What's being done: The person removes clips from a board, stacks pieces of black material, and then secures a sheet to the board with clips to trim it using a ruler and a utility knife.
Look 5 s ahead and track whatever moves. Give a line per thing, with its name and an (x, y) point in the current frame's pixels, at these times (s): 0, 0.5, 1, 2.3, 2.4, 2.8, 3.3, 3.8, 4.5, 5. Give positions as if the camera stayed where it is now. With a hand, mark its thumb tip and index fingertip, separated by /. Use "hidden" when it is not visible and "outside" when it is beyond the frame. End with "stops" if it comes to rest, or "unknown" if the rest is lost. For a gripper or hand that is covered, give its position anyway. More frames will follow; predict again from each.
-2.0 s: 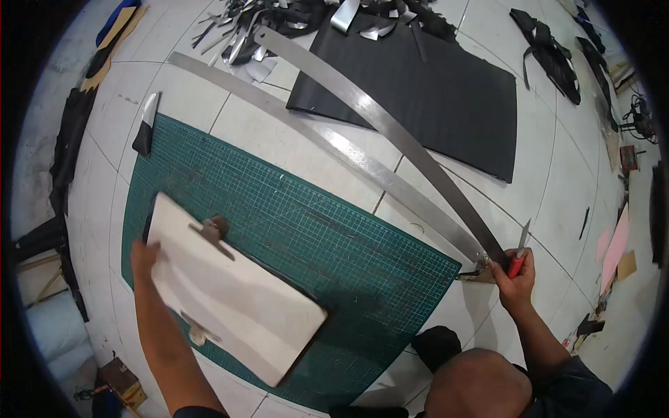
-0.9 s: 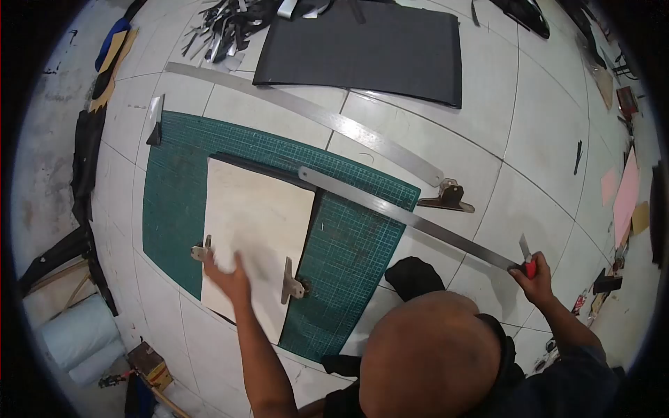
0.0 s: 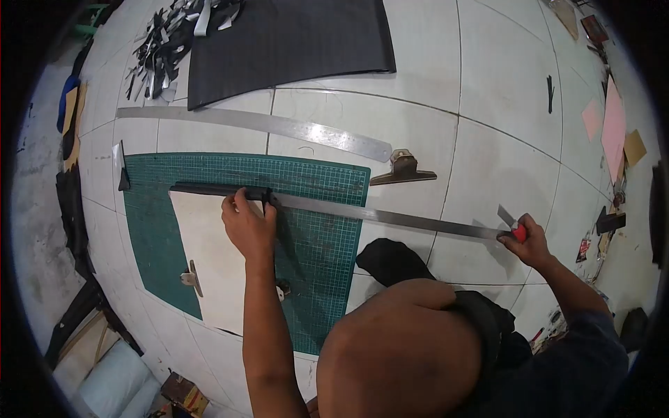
cream board and black sheets clipped together: (228, 261) (227, 263) (213, 263) (223, 257) stops
long steel ruler: (397, 219) (391, 217) (355, 215) (257, 193) (258, 193) (256, 189) stops
red utility knife: (518, 232) (519, 229) (470, 229) (304, 178) (305, 179) (309, 172) (296, 182) (273, 179) (191, 175) (263, 172)
left hand: (265, 205)/(242, 189) (265, 206)/(242, 190) (263, 217)/(237, 202) (261, 208)/(217, 202) (262, 207)/(217, 202) (262, 207)/(217, 202) stops
right hand: (503, 239)/(519, 230) (502, 236)/(518, 227) (455, 237)/(472, 226) (297, 188)/(310, 175) (297, 189)/(310, 175) (310, 184)/(313, 165) (303, 185)/(294, 170) (277, 180)/(272, 166) (190, 175)/(194, 165) (265, 188)/(265, 165)

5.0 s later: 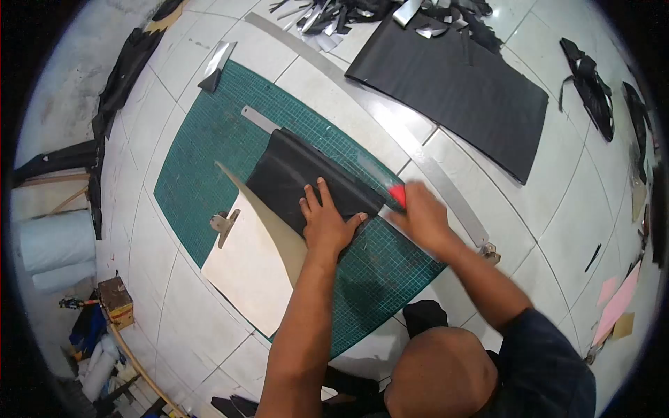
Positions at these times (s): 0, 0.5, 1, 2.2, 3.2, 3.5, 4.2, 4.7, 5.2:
cream board and black sheets clipped together: (279, 233) (279, 233) (279, 233) (279, 233) (297, 241) (295, 243) (287, 232) stops
long steel ruler: (347, 185) (367, 147) (470, 238) (447, 201) (449, 282) (440, 290) (366, 211) (345, 188) (348, 188)
red utility knife: (397, 193) (431, 200) (525, 322) (507, 303) (520, 341) (516, 341) (428, 253) (404, 219) (410, 215)
black and silver offcut strip: hidden (342, 168) (342, 168) (318, 124) (316, 44) stops
left hand: (364, 218)/(317, 180) (359, 220)/(313, 184) (374, 216)/(336, 186) (316, 114)/(317, 112) (380, 217)/(371, 194) (381, 219)/(372, 196) (344, 206)/(316, 183) (347, 204)/(322, 181) (351, 208)/(320, 178)
right hand: (390, 209)/(403, 189) (430, 210)/(440, 201) (511, 317)/(522, 318) (491, 298)/(501, 302) (508, 342)/(521, 341) (503, 344)/(516, 340) (427, 262)/(437, 254) (402, 225)/(411, 218) (402, 220)/(416, 217)

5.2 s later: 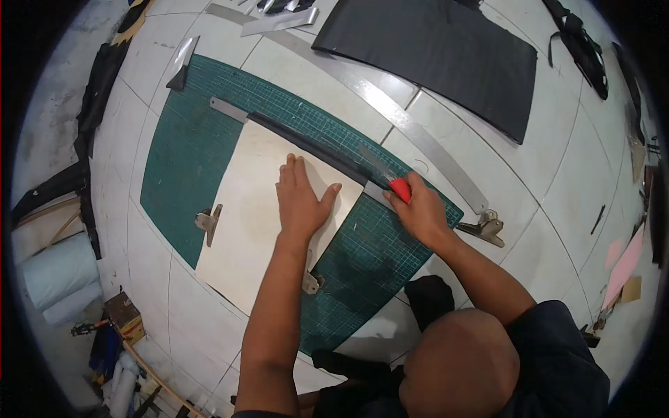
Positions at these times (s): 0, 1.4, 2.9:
red utility knife: (399, 187) (363, 166) (274, 116)
right hand: (390, 193)/(406, 188) (364, 172)/(372, 157) (274, 111)/(288, 104)

